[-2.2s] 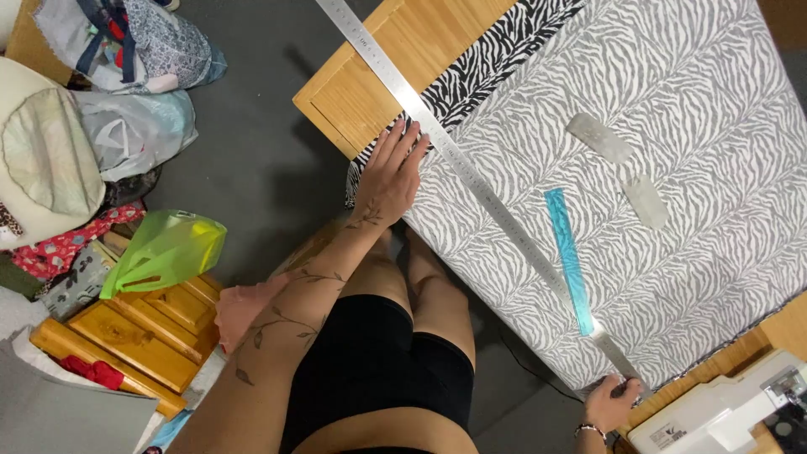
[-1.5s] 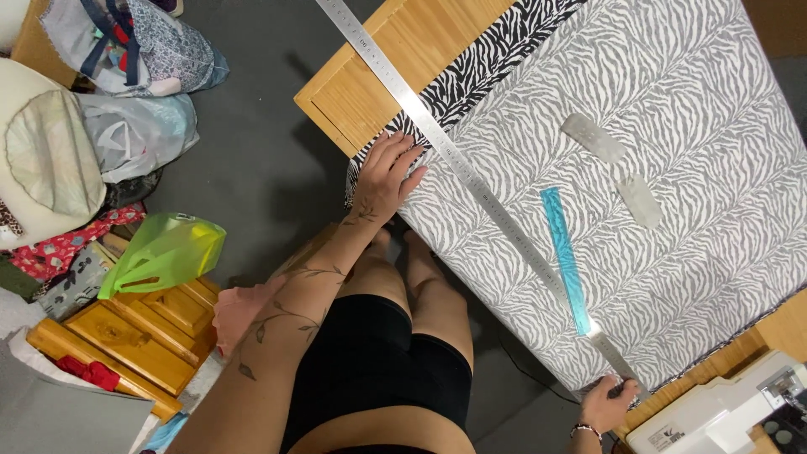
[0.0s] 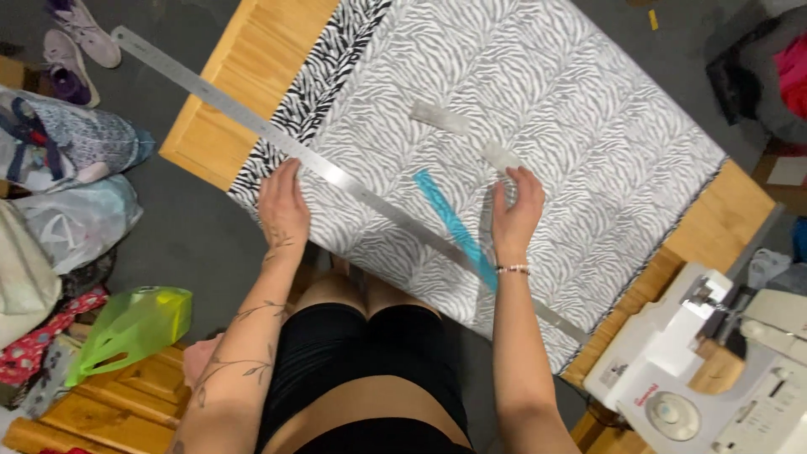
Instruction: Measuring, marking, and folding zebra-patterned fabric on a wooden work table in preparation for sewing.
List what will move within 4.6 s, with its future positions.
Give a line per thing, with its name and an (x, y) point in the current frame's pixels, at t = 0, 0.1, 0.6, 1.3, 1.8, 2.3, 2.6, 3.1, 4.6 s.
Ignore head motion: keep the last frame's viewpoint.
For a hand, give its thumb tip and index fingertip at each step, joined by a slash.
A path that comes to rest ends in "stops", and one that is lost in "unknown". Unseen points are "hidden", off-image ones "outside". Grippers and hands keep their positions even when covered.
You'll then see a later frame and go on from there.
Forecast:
left hand: (295, 180)/(301, 162) (291, 179)/(297, 160) (285, 171)/(293, 161) (292, 152)/(280, 138) (279, 130)/(278, 135) (286, 116)/(279, 109) (295, 121)/(285, 102) (298, 115)/(292, 107) (360, 49)/(352, 23)
right hand: (500, 184)/(509, 169) (509, 171)/(508, 162) (474, 163)/(481, 160) (382, 155)/(384, 143) (352, 133)/(352, 128) (366, 114)/(365, 112) (358, 22)/(365, 31) (321, 31)/(301, 7) (378, 9)/(371, 8)

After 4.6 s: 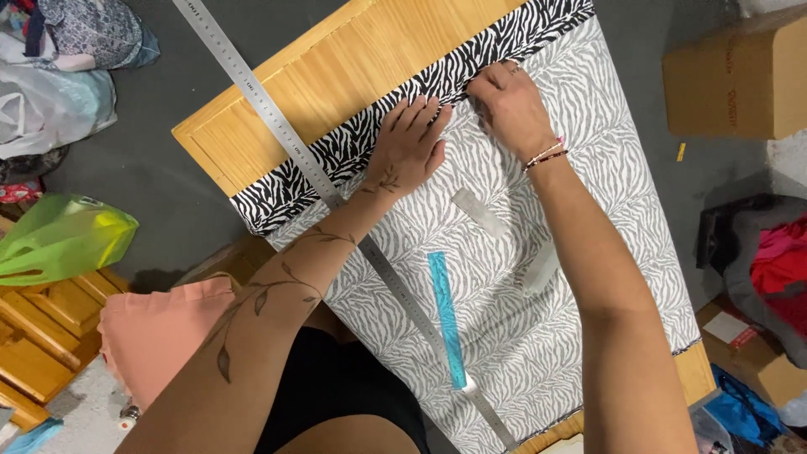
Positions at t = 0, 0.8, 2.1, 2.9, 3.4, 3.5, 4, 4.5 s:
left hand: (444, 138)/(448, 109) (449, 154)/(448, 114) (456, 171)/(447, 111) (451, 126)/(461, 95) (449, 130)/(462, 107) (444, 153)/(455, 114) (352, 220)/(350, 189) (294, 218)/(280, 189)
right hand: (476, 95)/(471, 92) (475, 90)/(462, 100) (482, 132)/(458, 89) (524, 182)/(526, 163) (523, 322)/(529, 319) (506, 306)/(515, 307) (490, 274)/(493, 278) (343, 229)/(344, 228)

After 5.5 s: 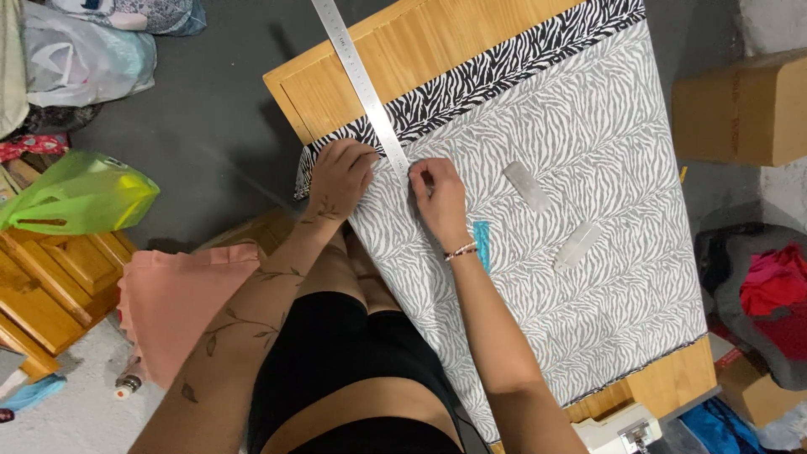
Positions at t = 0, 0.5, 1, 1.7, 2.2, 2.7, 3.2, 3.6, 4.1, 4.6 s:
long steel ruler: (402, 170) (402, 170) (402, 170) (402, 170) (402, 170) (402, 170) (402, 170) (402, 170) (402, 170) (503, 187)
zebra-patterned fabric: (523, 214) (523, 214) (523, 214) (541, 240) (550, 259) (573, 274) (573, 274) (573, 274) (573, 274) (536, 282)
rectangular translucent crystal weight: (526, 187) (526, 187) (526, 187) (526, 187) (526, 187) (526, 187) (580, 167) (499, 263) (485, 287) (485, 287)
left hand: (381, 163)/(374, 155) (426, 279)/(444, 215) (464, 288)/(481, 220) (492, 273)/(510, 204) (494, 271)/(514, 201) (533, 250)/(550, 200) (567, 162)/(597, 162) (496, 261)/(513, 259) (455, 303)/(485, 242) (441, 299)/(475, 235)
right hand: (413, 171)/(414, 172) (512, 266)/(512, 267) (546, 319)/(546, 321) (572, 301)/(572, 303) (577, 300)/(576, 302) (599, 274)/(603, 274) (622, 241)/(622, 238) (584, 291)/(584, 291) (551, 298)/(562, 291) (513, 257)/(533, 245)

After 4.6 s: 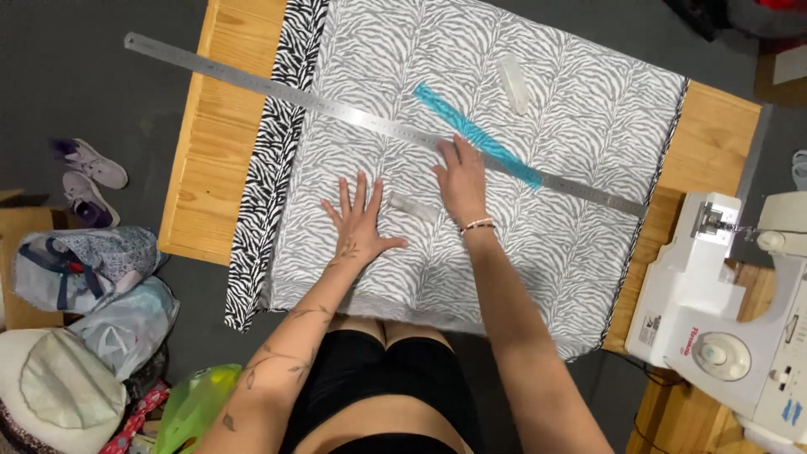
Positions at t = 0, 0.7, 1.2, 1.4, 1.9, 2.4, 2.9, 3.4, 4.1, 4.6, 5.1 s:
long steel ruler: (391, 127) (391, 145) (378, 201) (389, 244) (380, 268) (381, 249) (382, 224) (386, 220) (400, 262) (388, 277) (385, 294)
zebra-patterned fabric: (460, 164) (462, 177) (466, 169) (460, 171) (443, 182) stops
rectangular translucent crystal weight: (414, 207) (414, 207) hidden hidden hidden (416, 198) (422, 175) stops
tapered translucent crystal weight: (514, 83) (514, 83) (514, 83) (514, 83) (514, 83) (514, 83) (536, 60) (548, 146) stops
left hand: (407, 245)/(379, 178) (399, 239)/(378, 187) (438, 212)/(424, 184) (443, 216)/(424, 183) (440, 218)/(422, 177) (433, 214)/(419, 176) (410, 233)/(380, 157) (413, 227)/(382, 154) (370, 273)/(370, 240) (347, 269)/(348, 251) (338, 282)/(349, 267)
right hand: (436, 165)/(440, 142) (437, 160)/(442, 147) (423, 214)/(416, 209) (417, 247)/(405, 240) (411, 270)/(395, 262) (455, 198)/(455, 191) (519, 91)/(528, 83) (527, 194)/(542, 178) (496, 306)/(524, 294) (504, 314)/(529, 305) (546, 319)/(587, 328)

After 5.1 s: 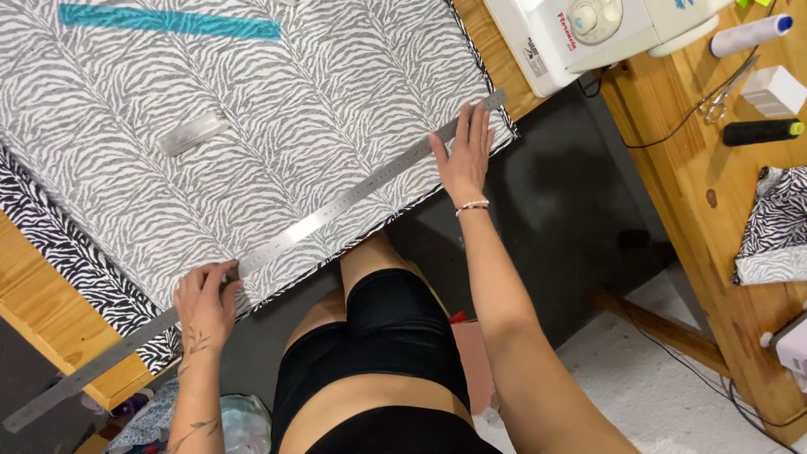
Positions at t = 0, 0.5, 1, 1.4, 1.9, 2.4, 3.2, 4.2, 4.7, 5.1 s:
long steel ruler: (262, 256) (269, 252) (280, 244) (277, 245) (276, 246) (269, 249) (310, 218) (274, 233) (217, 281) (254, 243)
zebra-patterned fabric: (240, 126) (240, 126) (240, 126) (240, 126) (240, 126) (240, 126) (240, 126) (240, 126) (240, 126) (192, 153)
left hand: (240, 282)/(233, 263) (236, 279)/(234, 267) (239, 275)/(233, 261) (240, 274)/(234, 261) (240, 273)/(233, 260) (241, 275)/(233, 262) (243, 268)/(228, 251) (233, 270)/(218, 263) (194, 316)/(167, 319) (147, 375)/(151, 368)
right hand: (430, 133)/(466, 103) (423, 146)/(467, 115) (427, 142)/(477, 114) (428, 142)/(478, 113) (429, 141)/(479, 113) (432, 141)/(476, 115) (463, 122)/(487, 104) (442, 137)/(475, 110) (439, 145)/(473, 120) (446, 143)/(482, 125)

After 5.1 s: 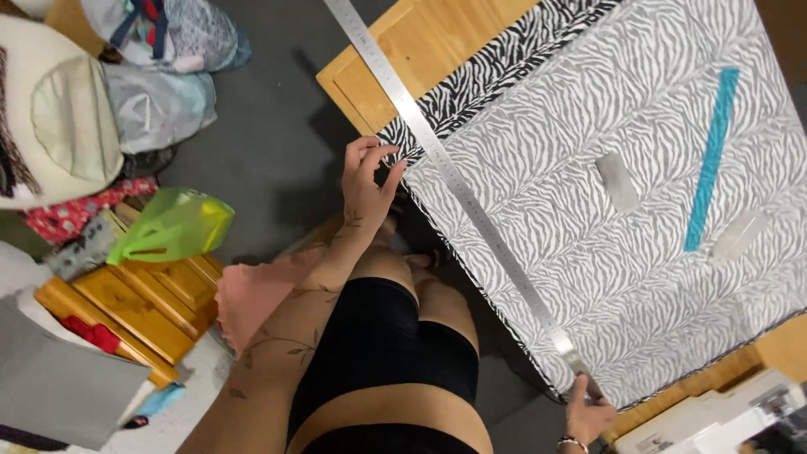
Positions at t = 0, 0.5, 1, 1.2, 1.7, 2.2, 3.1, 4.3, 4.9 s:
zebra-patterned fabric: (612, 189) (605, 179) (593, 174) (588, 173) stops
left hand: (402, 160)/(398, 152) (391, 143)/(389, 131) (378, 133)/(372, 127) (377, 136)/(372, 129) (433, 163)/(414, 122) (411, 172)/(396, 130) (432, 173)/(419, 128) (432, 171)/(419, 127) (430, 171)/(400, 119)

